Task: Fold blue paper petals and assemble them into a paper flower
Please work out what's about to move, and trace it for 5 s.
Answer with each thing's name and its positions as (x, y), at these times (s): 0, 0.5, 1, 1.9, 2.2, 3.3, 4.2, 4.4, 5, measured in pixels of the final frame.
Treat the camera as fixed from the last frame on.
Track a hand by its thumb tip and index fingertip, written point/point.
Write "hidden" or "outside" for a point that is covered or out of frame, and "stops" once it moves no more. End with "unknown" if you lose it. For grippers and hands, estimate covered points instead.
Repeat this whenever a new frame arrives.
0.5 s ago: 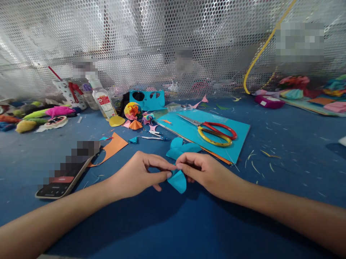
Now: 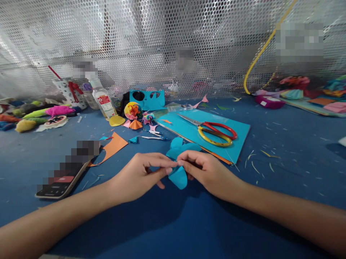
blue paper petal: (178, 178) (181, 176) (174, 180) (171, 183) (172, 182) (172, 177) (178, 170) stops
left hand: (173, 169)/(184, 165) (174, 172)/(184, 167) (174, 168)/(175, 159) (175, 173)/(174, 171) (172, 172)/(176, 167) (173, 170)/(173, 163) (177, 172)/(173, 166) (177, 177)/(174, 172) (173, 175)/(174, 174)
right hand: (179, 162)/(177, 168) (180, 161)/(178, 168) (178, 169)/(178, 173) (176, 173)/(178, 182) (175, 172)/(177, 180) (175, 171)/(176, 177) (180, 174)/(178, 173) (179, 172)/(179, 174) (181, 172)/(181, 178)

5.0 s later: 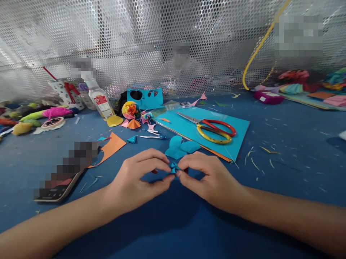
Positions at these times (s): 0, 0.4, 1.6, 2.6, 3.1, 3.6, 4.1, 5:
blue paper petal: (174, 168) (175, 167) (171, 180) (175, 172) (170, 171) (169, 187) (169, 190) (169, 191)
left hand: (170, 175)/(171, 174) (170, 172)/(171, 172) (171, 181)/(169, 182) (173, 173)/(173, 164) (169, 167)/(166, 158) (168, 176)/(169, 179) (166, 180)/(170, 183) (165, 182)/(169, 185)
right hand: (178, 172)/(179, 178) (178, 172)/(181, 179) (177, 186)/(173, 189) (174, 166)/(178, 177) (178, 171)/(171, 172) (173, 175)/(175, 181) (173, 179)/(175, 184) (176, 181)/(172, 186)

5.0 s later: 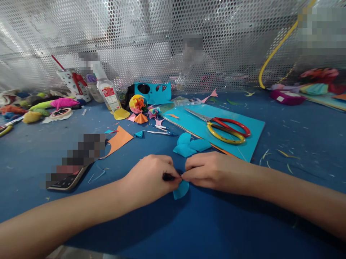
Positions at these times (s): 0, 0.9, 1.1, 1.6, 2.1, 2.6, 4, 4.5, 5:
blue paper petal: (181, 189) (180, 187) (178, 189) (178, 165) (177, 173) (178, 172) (175, 171) (180, 166) (184, 163)
left hand: (177, 179)/(181, 183) (178, 180)/(167, 190) (175, 179)/(177, 178) (173, 160)/(173, 162) (176, 169)/(180, 162) (176, 170)/(182, 164) (168, 176)/(177, 165) (179, 171)/(181, 167) (181, 164)/(180, 165)
right hand: (189, 179)/(183, 184) (190, 180)/(187, 184) (184, 177)/(179, 174) (181, 159)/(181, 163) (179, 166)/(179, 171) (180, 166)/(180, 170) (185, 168)/(181, 171) (186, 166)/(183, 169) (190, 163)/(190, 166)

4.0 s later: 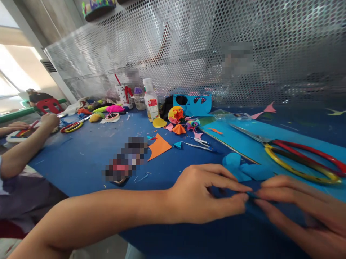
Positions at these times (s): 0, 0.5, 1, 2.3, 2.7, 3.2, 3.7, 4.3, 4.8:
blue paper petal: (251, 196) (263, 193) (269, 191) (266, 192) (263, 196) (259, 198) (263, 195) (270, 189) (211, 128)
left hand: (248, 201)/(255, 190) (261, 199)/(262, 194) (262, 191)/(256, 191) (262, 192)/(251, 185) (263, 198)/(267, 199) (261, 202)/(253, 200) (279, 205)/(255, 198) (263, 186)/(256, 181) (204, 134)/(205, 128)
right hand: (263, 196)/(260, 199) (270, 195)/(268, 197) (276, 193)/(276, 197) (272, 191)/(273, 197) (267, 196)/(267, 202) (268, 200)/(266, 203) (264, 197)/(269, 205) (293, 173)/(275, 173) (284, 171)/(269, 171)

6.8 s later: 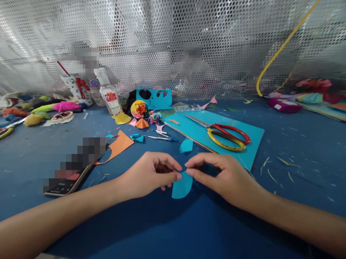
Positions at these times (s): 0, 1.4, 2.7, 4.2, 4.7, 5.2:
blue paper petal: (182, 185) (183, 203) (185, 200) (186, 201) (184, 200) (179, 177)
left hand: (183, 176)/(182, 173) (179, 189)/(182, 192) (179, 193)/(181, 195) (175, 196)/(175, 203) (176, 190)/(177, 194) (171, 171)/(172, 175)
right hand: (189, 171)/(186, 171) (187, 187)/(185, 188) (191, 188)/(186, 189) (192, 190)/(188, 195) (193, 180)/(191, 185) (189, 176)/(187, 166)

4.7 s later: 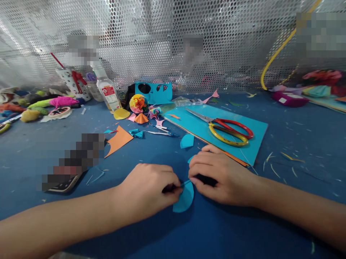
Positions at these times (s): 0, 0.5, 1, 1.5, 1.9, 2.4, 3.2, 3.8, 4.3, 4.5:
blue paper petal: (184, 197) (180, 173) (191, 175) (192, 179) (192, 174) (193, 174) (191, 179) stops
left hand: (176, 187)/(177, 191) (171, 167)/(172, 171) (184, 174)/(185, 172) (190, 176)/(193, 181) (188, 174)/(187, 176) (188, 173)/(188, 174) (189, 175)/(194, 174) (194, 185)/(193, 182) (185, 178)/(194, 176) (188, 182)/(193, 179)
right hand: (194, 176)/(192, 181) (190, 172)/(187, 162) (196, 167)/(195, 170) (198, 172)/(195, 174) (197, 166)/(197, 170) (198, 166)/(199, 171) (197, 172)/(197, 176) (196, 176)/(196, 181) stops

